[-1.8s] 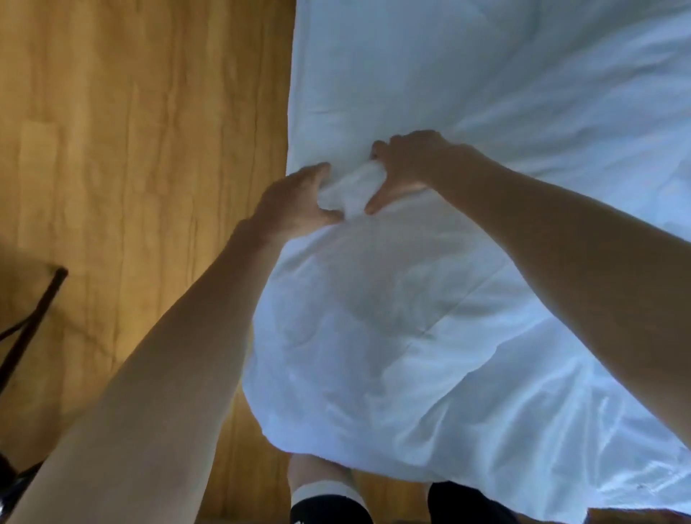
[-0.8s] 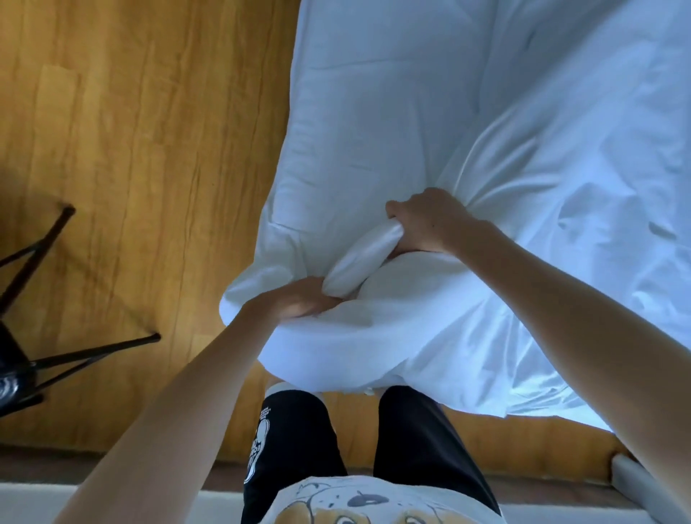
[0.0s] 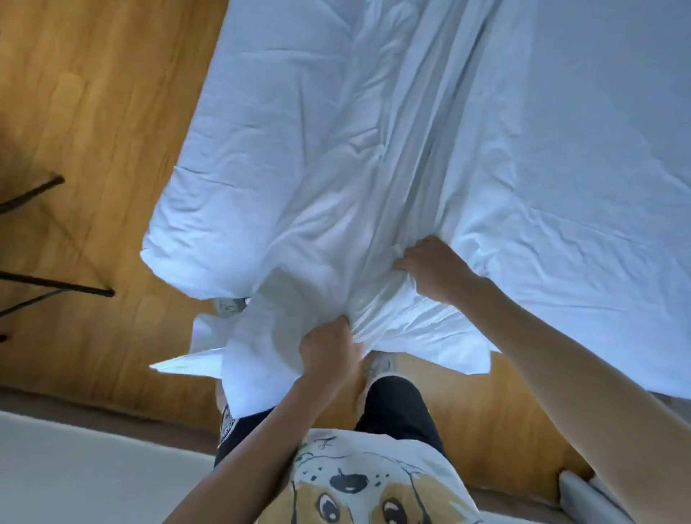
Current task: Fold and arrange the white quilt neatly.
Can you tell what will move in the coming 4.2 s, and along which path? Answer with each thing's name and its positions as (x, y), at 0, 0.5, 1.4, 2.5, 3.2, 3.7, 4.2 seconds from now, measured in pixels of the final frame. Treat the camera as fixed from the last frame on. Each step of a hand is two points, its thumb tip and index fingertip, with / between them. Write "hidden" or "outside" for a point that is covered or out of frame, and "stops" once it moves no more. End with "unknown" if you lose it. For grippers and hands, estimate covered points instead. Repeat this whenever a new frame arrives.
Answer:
white quilt: (373, 189) (442, 208) (433, 249) (403, 288) (393, 285) (404, 288) (405, 278)
left hand: (357, 337)/(346, 336) (503, 397)/(494, 380) (373, 240)/(339, 217) (297, 317)/(307, 319) (264, 389)/(268, 360) (394, 309)/(395, 280) (398, 351)/(415, 329)
right hand: (418, 273)/(396, 269) (540, 350)/(516, 320) (491, 280)/(495, 312) (432, 312)/(432, 288) (415, 313)/(417, 288) (429, 324)/(447, 305) (461, 338)/(462, 350)

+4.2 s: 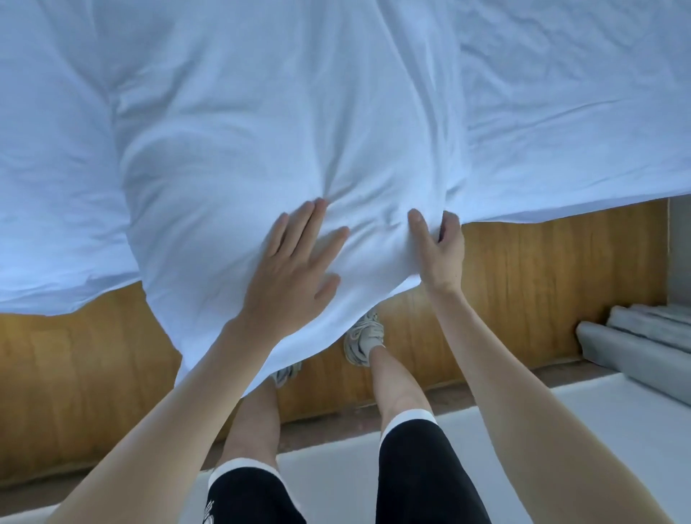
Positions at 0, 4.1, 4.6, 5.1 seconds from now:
white quilt: (292, 151) (286, 275) (345, 244) (355, 187)
left hand: (327, 268)/(339, 225) (257, 284)/(249, 303) (298, 226)/(250, 207) (361, 275)/(389, 240)
right hand: (412, 213)/(421, 229) (302, 322)/(326, 308) unknown

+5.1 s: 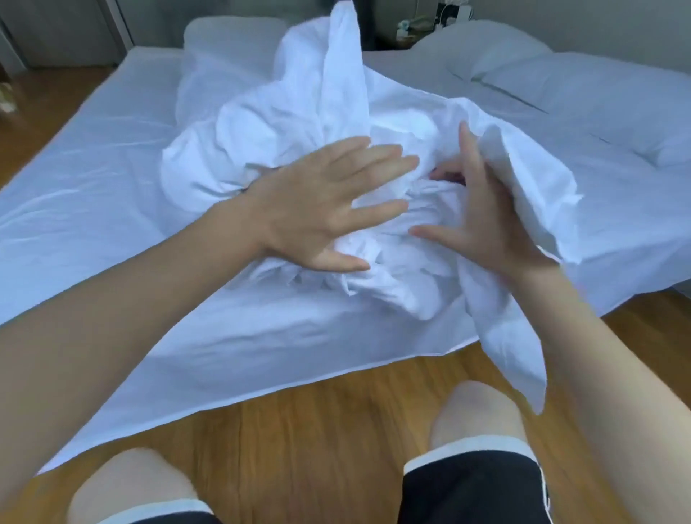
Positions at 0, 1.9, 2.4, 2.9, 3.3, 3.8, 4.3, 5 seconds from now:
white quilt: (345, 124) hidden hidden hidden (402, 145) (401, 173) (390, 177) (393, 183)

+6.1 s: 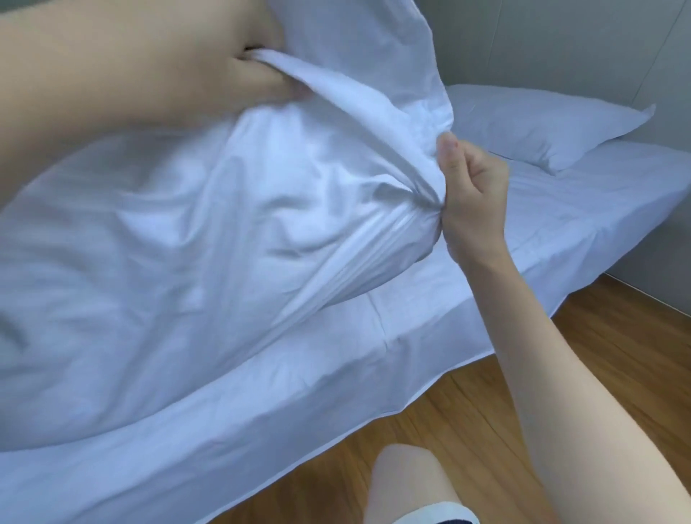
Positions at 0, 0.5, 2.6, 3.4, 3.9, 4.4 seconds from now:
white quilt: (238, 227) (215, 273) (263, 321) (242, 349) (199, 378) (151, 412)
left hand: (337, 62)/(322, 49) (365, 229)/(381, 153) (189, 455)/(214, 410) (172, 436)/(25, 407) unknown
right hand: (436, 136)/(462, 181) (379, 184)/(397, 200) (374, 357)/(378, 322) (414, 296)/(429, 271) unknown

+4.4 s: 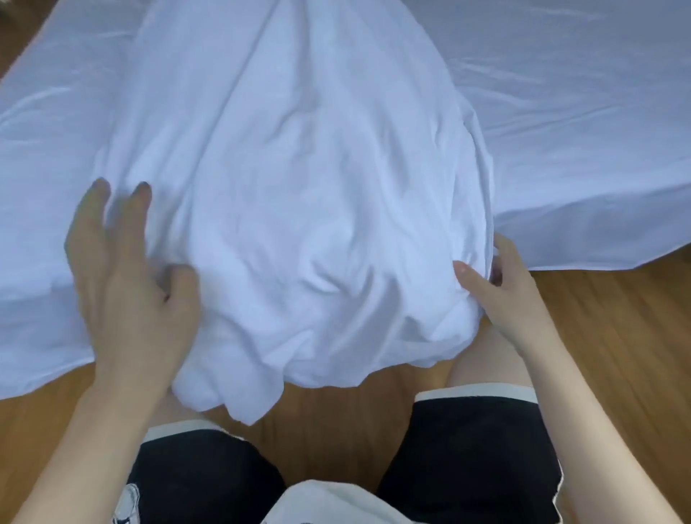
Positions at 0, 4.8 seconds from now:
right hand: (452, 262)/(472, 227) (396, 439)/(399, 429)

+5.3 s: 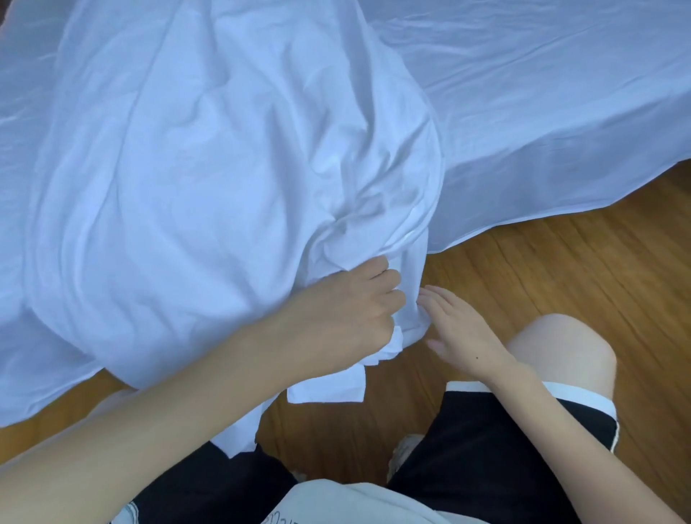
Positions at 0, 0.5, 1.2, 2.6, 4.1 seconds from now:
left hand: (378, 279)/(357, 322) (338, 301)/(342, 306) (404, 347)/(408, 352) (144, 197)/(89, 145) unknown
right hand: (434, 343)/(414, 305) (480, 378)/(490, 388) (488, 370)/(478, 313) (287, 128)/(305, 79) unknown

